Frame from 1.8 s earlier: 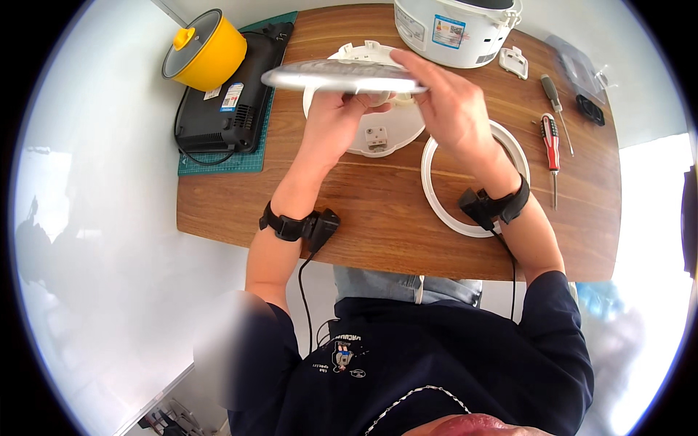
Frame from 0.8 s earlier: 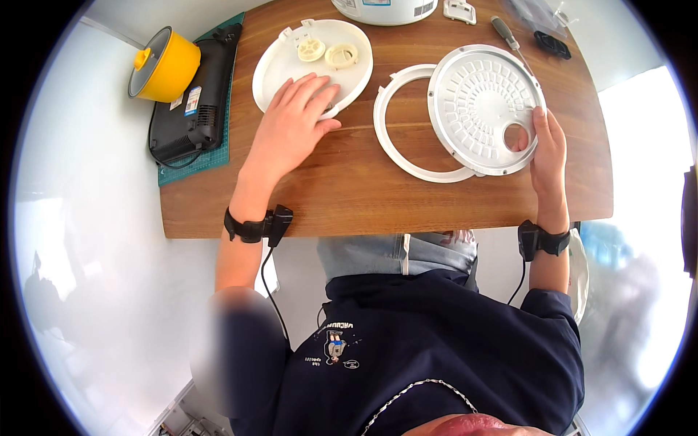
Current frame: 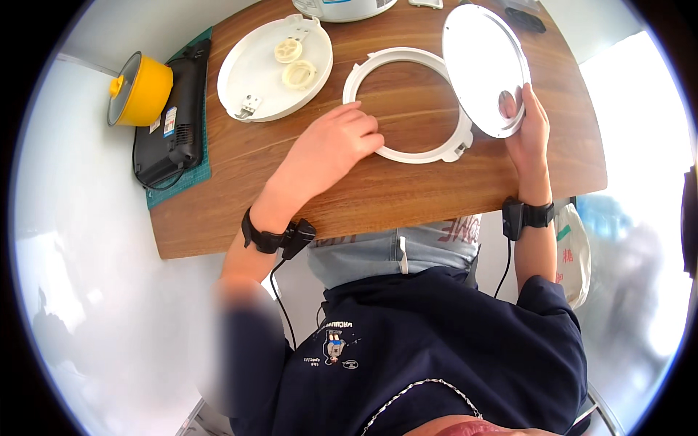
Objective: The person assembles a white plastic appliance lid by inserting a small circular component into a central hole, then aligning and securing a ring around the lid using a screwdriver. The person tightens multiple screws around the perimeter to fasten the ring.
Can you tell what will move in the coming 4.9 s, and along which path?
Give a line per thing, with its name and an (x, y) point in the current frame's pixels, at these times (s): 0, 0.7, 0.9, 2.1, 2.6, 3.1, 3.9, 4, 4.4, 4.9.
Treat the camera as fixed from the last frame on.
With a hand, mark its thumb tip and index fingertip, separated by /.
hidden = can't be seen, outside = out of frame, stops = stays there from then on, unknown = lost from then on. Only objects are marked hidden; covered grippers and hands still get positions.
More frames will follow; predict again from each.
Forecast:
round metal inner lid plate: (485, 71) (453, 68) (481, 54) (422, 120) (414, 128) (403, 122) (404, 120) stops
large white plastic ring: (407, 105) (416, 108) (422, 109) (419, 124) (415, 131) (401, 124) (399, 119) stops
left hand: (360, 144)/(372, 142) (355, 123)/(370, 125) (356, 120)/(372, 121) (350, 119)/(362, 94) (366, 124)/(363, 97) (352, 116)/(351, 85) (375, 175)/(388, 127) (376, 174)/(388, 126) (386, 175)/(390, 125) (380, 172)/(397, 135)
right hand: (525, 85)/(514, 95) (509, 81)/(492, 74) (524, 68)/(508, 60) (408, 72)/(413, 66) (455, 81)/(455, 64) (451, 83)/(446, 82) (456, 86)/(441, 76) (458, 85)/(444, 73) (454, 92)/(442, 73) (452, 96)/(438, 70)

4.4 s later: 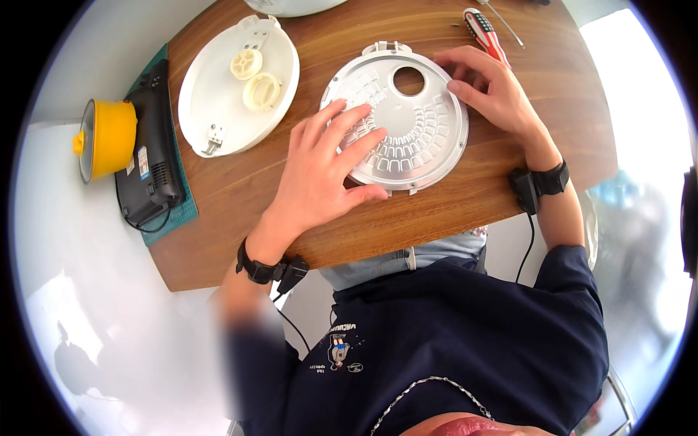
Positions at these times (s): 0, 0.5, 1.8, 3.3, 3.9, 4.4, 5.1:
left hand: (383, 193)/(382, 136) (377, 190)/(392, 147) (368, 179)/(394, 150) (277, 139)/(269, 130) (267, 106)/(267, 94) (278, 117)/(281, 108) (365, 192)/(376, 159)

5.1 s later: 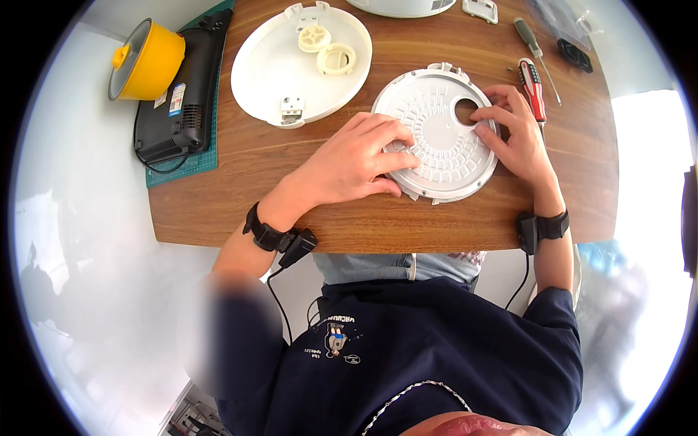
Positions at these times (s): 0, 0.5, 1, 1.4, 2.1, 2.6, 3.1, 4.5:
left hand: (395, 194)/(417, 166) (397, 187)/(408, 170) (383, 161)/(401, 163) (371, 144)/(392, 148) (365, 145)/(390, 150) (389, 176)/(390, 160) (388, 181)/(394, 169) (405, 192)/(403, 180)
right hand: (481, 130)/(479, 117) (483, 131)/(483, 123) (492, 128)/(495, 124) (490, 146)/(492, 137) (491, 147)/(490, 143) (490, 147)/(493, 147) (490, 131)/(487, 116) (491, 117)/(484, 88)

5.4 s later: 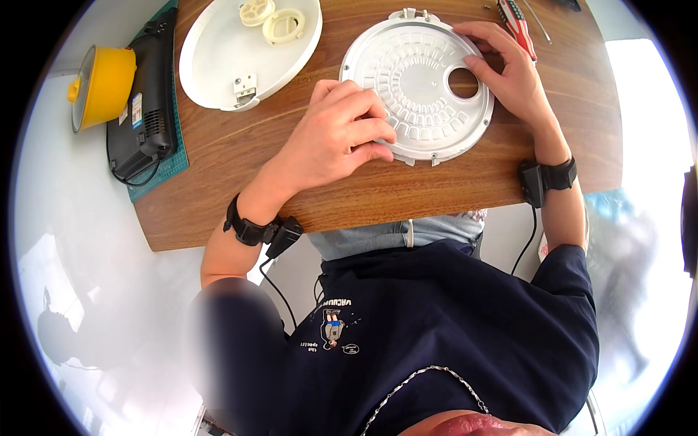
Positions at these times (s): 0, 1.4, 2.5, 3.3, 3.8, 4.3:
round metal inner lid plate: (418, 88) (415, 87) (424, 99) (427, 101) (428, 103) (433, 106)
large white plastic ring: (416, 89) (414, 88) (422, 99) (424, 101) (426, 103) (430, 105)
left hand: (386, 157)/(387, 142) (379, 150)/(382, 73) (378, 157)/(370, 99) (377, 163)/(389, 73) (377, 163)/(387, 71) (379, 156)/(393, 69)
right hand: (470, 60)/(457, 30) (473, 59)/(459, 30) (465, 53)/(461, 36) (481, 63)/(457, 36) (469, 56)/(461, 40) (477, 57)/(475, 51)

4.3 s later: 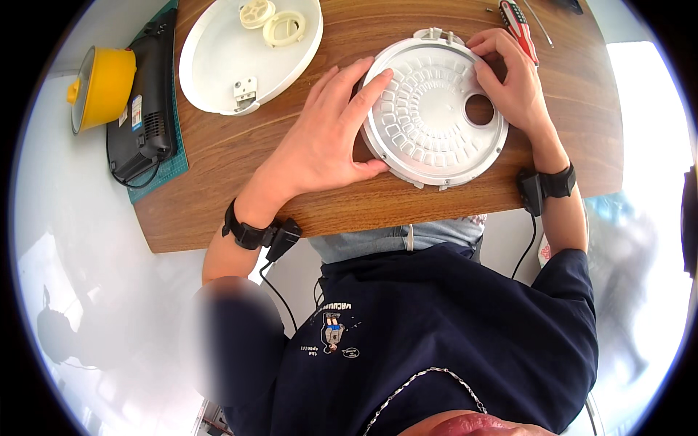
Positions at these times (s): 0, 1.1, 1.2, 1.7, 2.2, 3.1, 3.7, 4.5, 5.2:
round metal inner lid plate: (435, 111) (440, 112) (440, 113) (441, 113) (441, 112) (441, 73) (432, 73) (442, 53) (453, 42)
large white plastic ring: (433, 111) (438, 112) (438, 113) (439, 113) (437, 112) (425, 88) (422, 82) (428, 71) (426, 77)
right hand: (481, 61)/(479, 55) (479, 60)/(484, 55) (480, 61)/(484, 55) (480, 60)/(483, 54) (477, 58)/(478, 51) (503, 46)/(496, 26) (498, 57)/(487, 36) (509, 47)/(500, 27) (522, 40)/(514, 20)

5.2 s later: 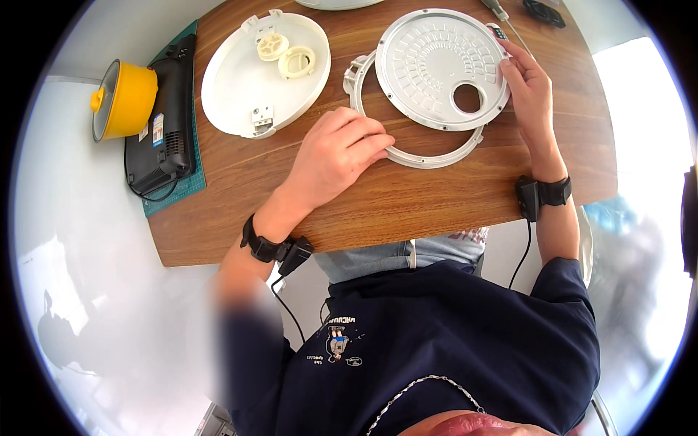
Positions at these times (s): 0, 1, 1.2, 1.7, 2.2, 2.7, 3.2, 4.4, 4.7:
round metal inner lid plate: (443, 70) (447, 66) (446, 69) (453, 59) (460, 55) (458, 75) (440, 120) (427, 135) (429, 135)
large white plastic ring: (419, 104) (379, 110) (379, 110) (393, 117) (398, 119) (415, 124) (423, 131) stops
left hand: (382, 155)/(390, 141) (386, 167)/(397, 157) (362, 163)/(377, 154) (348, 133)/(366, 124) (385, 159)/(388, 114) (388, 169)/(380, 112) (399, 187)/(369, 94) (395, 196)/(373, 95) (392, 193)/(372, 93)
right hand: (504, 60)/(496, 43) (511, 59)/(501, 41) (509, 59)/(500, 41) (517, 57)/(508, 38) (527, 54)/(520, 39) (524, 53)/(510, 37) (474, 63)/(456, 54) (460, 79)/(463, 78) (466, 78)/(469, 79)

